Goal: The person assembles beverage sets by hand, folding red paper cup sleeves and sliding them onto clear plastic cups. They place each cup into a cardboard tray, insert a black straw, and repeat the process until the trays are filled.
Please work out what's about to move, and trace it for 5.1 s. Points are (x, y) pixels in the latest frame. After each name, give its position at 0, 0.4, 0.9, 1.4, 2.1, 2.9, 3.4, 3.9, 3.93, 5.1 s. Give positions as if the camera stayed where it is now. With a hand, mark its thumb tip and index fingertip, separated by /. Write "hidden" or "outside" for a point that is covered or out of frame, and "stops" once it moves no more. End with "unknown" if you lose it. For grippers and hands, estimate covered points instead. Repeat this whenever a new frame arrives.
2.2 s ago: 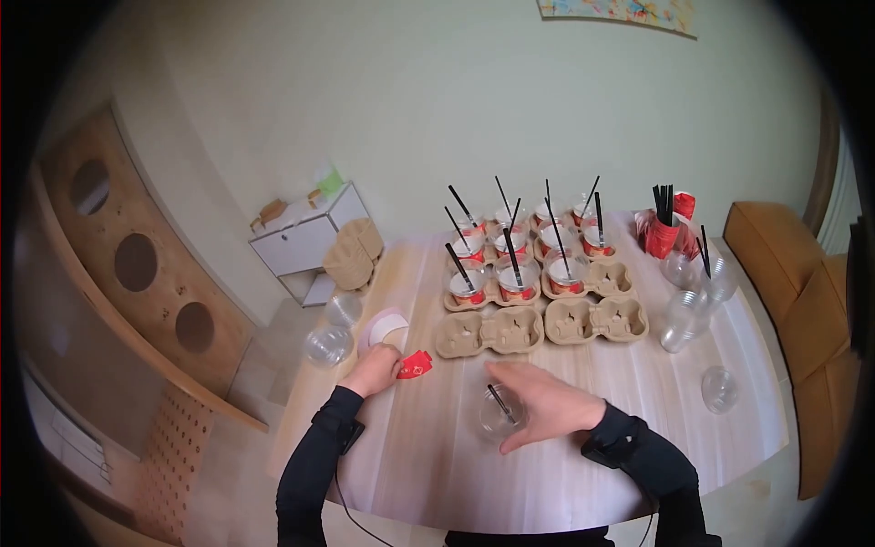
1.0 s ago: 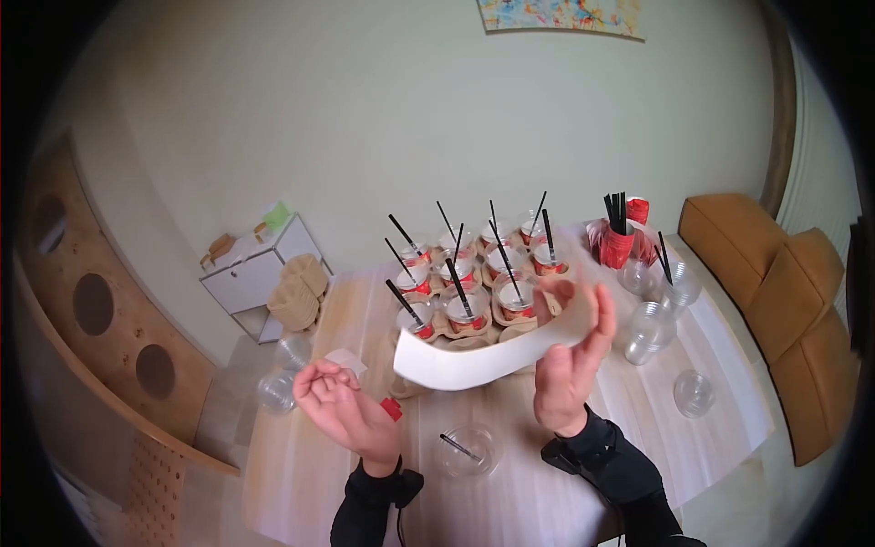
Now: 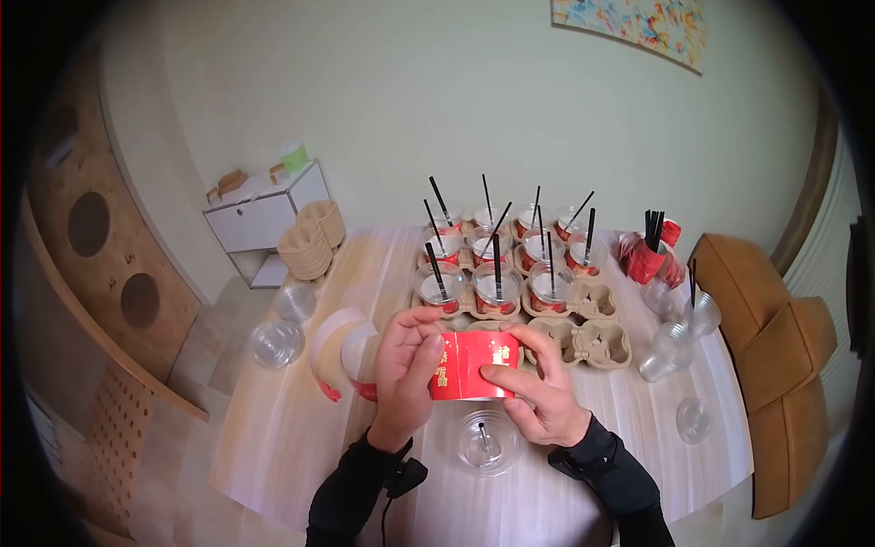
clear plastic cup with lid and straw: (485, 442) (485, 442) (485, 442) (485, 442) (558, 348) (519, 377) (603, 286) stops
red paper cup sleeve: (472, 365) (475, 366) (475, 369) (428, 308) (442, 328) (502, 398) (597, 297) (595, 301) stops
left hand: (433, 336)/(433, 312) (442, 341)/(440, 316) (454, 347)/(452, 320) (409, 313)/(419, 289) (461, 346)/(447, 301) (522, 420)/(509, 347) (516, 414)/(507, 345) (516, 426)/(521, 364) (516, 426)/(521, 363) (550, 461)/(546, 371)
right hand: (503, 397)/(484, 370) (503, 400)/(487, 374) (499, 403)/(486, 372) (486, 420)/(528, 308) (554, 378)/(564, 305) (513, 391)/(521, 326) (590, 271)/(616, 250) (602, 293)/(621, 266) (612, 302)/(627, 270) (545, 458)/(548, 387)

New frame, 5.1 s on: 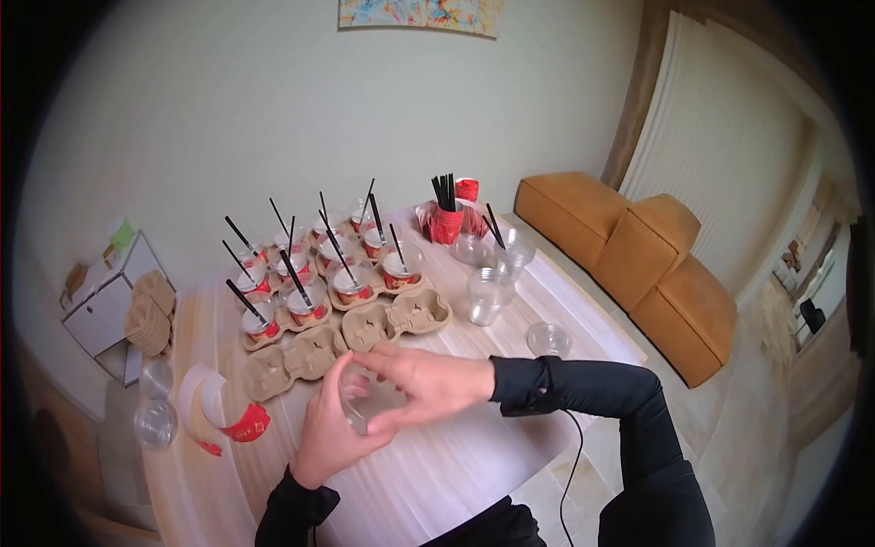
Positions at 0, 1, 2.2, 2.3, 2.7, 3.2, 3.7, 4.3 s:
clear plastic cup: (366, 399) (357, 391) (327, 424) (327, 425) (326, 415) (328, 426) stops
clear plastic lid: (548, 339) (527, 343) (324, 416) (324, 417) (324, 409) (326, 421) stops
red paper cup sleeve: (235, 414) (235, 414) (237, 411) (236, 413) (231, 411) (231, 426) (178, 353) (309, 317)
left hand: (395, 431)/(349, 354) (382, 422)/(337, 343) (249, 421)/(236, 394) (239, 430)/(236, 421) (216, 425)/(217, 428) (224, 449)/(219, 447) (197, 380)/(190, 372) (202, 397)/(174, 375)
right hand: (375, 429)/(353, 367) (512, 386)/(492, 323) (334, 455)/(299, 409) (335, 464)/(300, 414) (324, 455)/(298, 394) (322, 437)/(306, 382) (308, 415)/(289, 355) (335, 332)/(370, 252)

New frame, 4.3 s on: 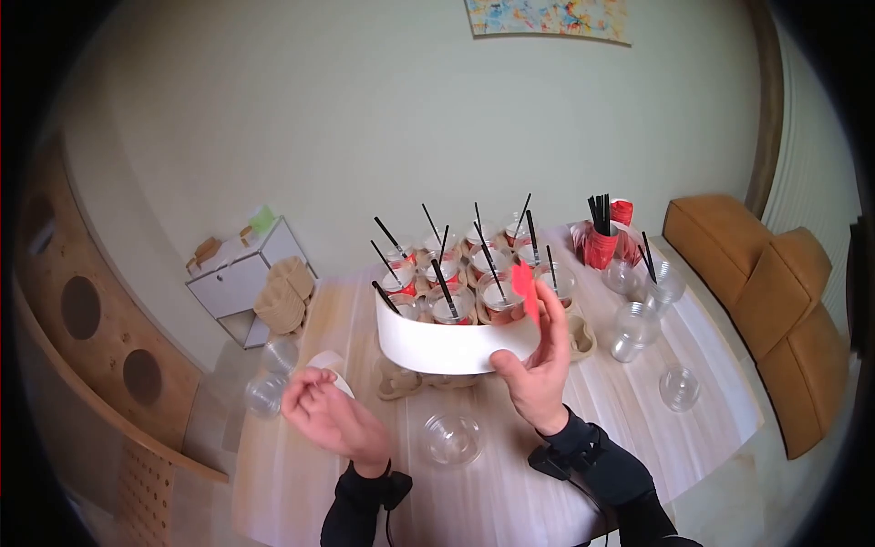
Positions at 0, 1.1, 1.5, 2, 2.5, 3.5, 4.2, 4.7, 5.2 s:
clear plastic cup: (453, 440) (453, 440) (453, 440) (453, 440) (440, 442) (451, 387) stops
clear plastic lid: (451, 438) (451, 438) (451, 438) (451, 438) (439, 437) (454, 381) (457, 375) (451, 382) (459, 382)
red paper cup sleeve: (458, 342) (418, 400) (416, 407) (421, 381) (380, 361) (436, 395) (445, 406) stops
black straw: hidden hidden hidden hidden hidden hidden (651, 246) (483, 320) (459, 355)
left hand: (328, 395)/(302, 370) (397, 383)/(411, 394) (402, 388)/(404, 402) (418, 382)/(398, 345) (373, 377)/(397, 341) (467, 416)/(450, 368) (471, 425)/(461, 380) (473, 428)/(463, 380) (467, 431)/(453, 367)
right hand: (481, 359)/(529, 281) (445, 430)/(420, 394) (443, 432)/(413, 402) (435, 428)/(428, 361) (447, 473)/(422, 417) (437, 412)/(446, 337) (645, 244)/(649, 245) (534, 280)/(519, 297) (483, 295)/(486, 317)

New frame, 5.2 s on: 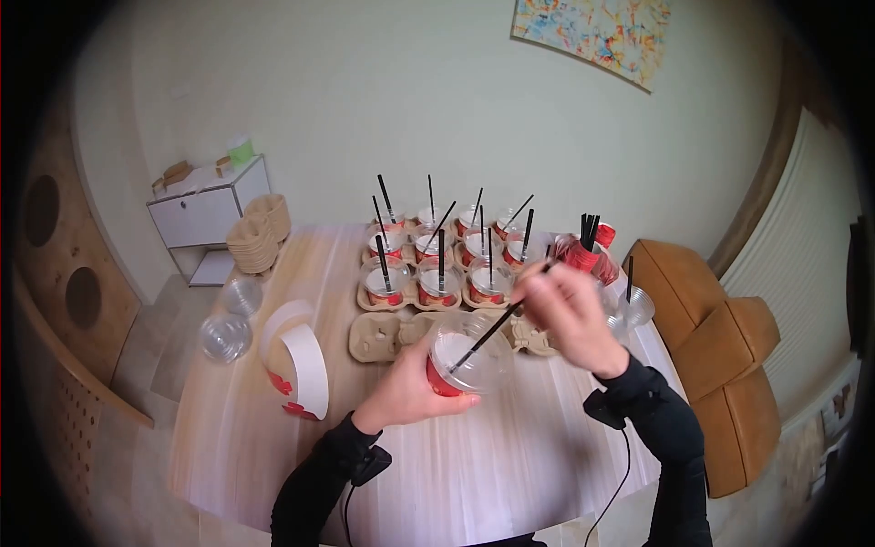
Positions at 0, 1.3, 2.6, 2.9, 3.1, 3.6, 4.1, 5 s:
clear plastic cup: (462, 358) (381, 324) stops
clear plastic lid: (469, 351) (381, 316) (380, 324) stops
red paper cup sleeve: (446, 375) (376, 342) (386, 346) stops
black straw: (498, 321) (392, 299) (389, 306) stops
clear plastic cup: hidden hidden (616, 335) (607, 330) (613, 334) (540, 400) (508, 394) (495, 393)
clear plastic lid: hidden hidden (637, 398) (637, 398) (637, 398) (637, 398) (636, 394) (619, 382)
left hand: (476, 401)/(465, 336) (342, 301)/(329, 271) (377, 326)/(368, 296) (438, 363)/(439, 332) (461, 389)/(467, 358) (503, 432)/(499, 354) (496, 424)/(485, 344) (500, 430)/(486, 359)
right hand: (546, 267)/(535, 289) (372, 341)/(382, 292) (509, 336)/(505, 302) (587, 343)/(599, 300) (600, 348)/(609, 302) (522, 420)/(536, 340) (623, 413)/(630, 372) (606, 415)/(608, 356)

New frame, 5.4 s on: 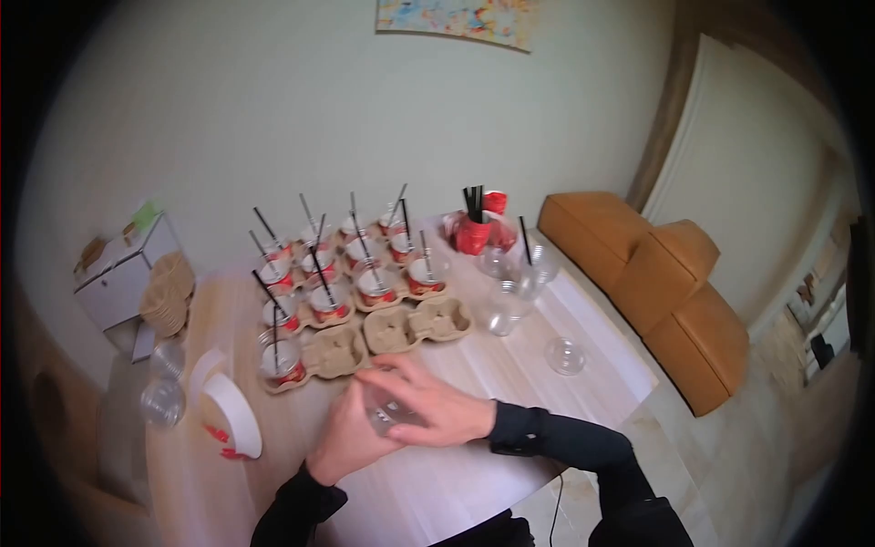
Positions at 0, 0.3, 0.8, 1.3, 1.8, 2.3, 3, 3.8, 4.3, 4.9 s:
clear plastic cup: (388, 408) (375, 395) (382, 395) (374, 390) (362, 384) (346, 411) (341, 423) stops
clear plastic lid: (391, 402) (376, 389) (385, 390) (377, 386) (367, 379) (344, 405) (339, 420) stops
black straw: hidden hidden (526, 240) (540, 235) (384, 342) (336, 390) (324, 393) (301, 399) stops
red paper cup sleeve: (237, 414) (237, 414) (237, 414) (237, 414) (237, 414) (237, 414) (306, 386) (375, 298) (329, 369) (326, 378)
left hand: (415, 432)/(382, 376) (395, 414)/(361, 366) (399, 422)/(365, 366) (393, 420)/(362, 362) (391, 415)/(355, 352) (307, 461)/(283, 401) (288, 385)/(291, 386) (212, 352)/(219, 308) (281, 364)/(281, 374) (288, 360)/(298, 366)
right hand: (390, 435)/(366, 371) (363, 420)/(362, 355) (523, 228)/(534, 221) (539, 221)/(542, 230) (396, 331)/(391, 342) (349, 441)/(324, 375) (330, 405)/(301, 371) (382, 346)/(398, 286) (370, 340)/(362, 301) (340, 406)/(324, 371)

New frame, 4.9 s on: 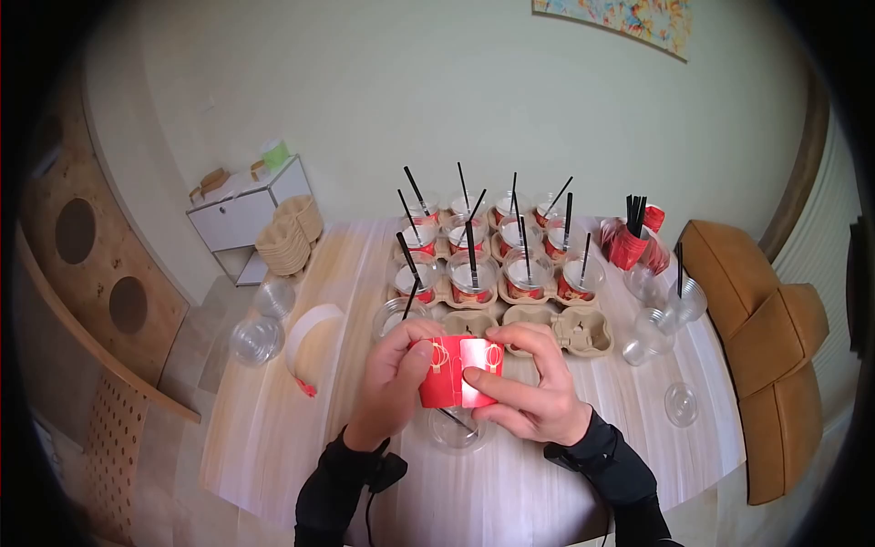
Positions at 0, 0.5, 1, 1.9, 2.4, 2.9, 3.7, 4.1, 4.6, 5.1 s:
clear plastic cup: (458, 425) (458, 425) (458, 425) (458, 425) (467, 404) (500, 366) (461, 326) (465, 319) (477, 350) (547, 326)
clear plastic lid: (458, 423) (458, 423) (458, 423) (458, 423) (467, 397) (517, 360) (461, 319) (465, 309) (514, 336) (581, 306)
black straw: (457, 420) (457, 420) (457, 420) (457, 420) (508, 376) (545, 342) (463, 285) (479, 268) (542, 330) (593, 301)
red paper cup sleeve: (459, 372) (463, 370) (463, 370) (440, 335) (387, 308) (477, 376) (472, 355) (471, 349) (481, 349) (435, 328)
left hand: (428, 348)/(437, 356) (425, 348)/(429, 351) (436, 353)/(438, 352) (448, 355)/(401, 289) (381, 316)/(393, 280) (493, 409)/(487, 339) (407, 334)/(412, 296) (429, 342)/(433, 311) (495, 392)/(465, 307) (434, 344)/(421, 302)
right hand: (472, 413)/(471, 374) (477, 404)/(474, 371) (474, 404)/(471, 370) (462, 430)/(524, 317) (453, 436)/(453, 371) (500, 398)/(501, 310) (447, 344)/(458, 290) (453, 330)/(468, 284) (504, 351)/(502, 290) (573, 318)/(566, 267)

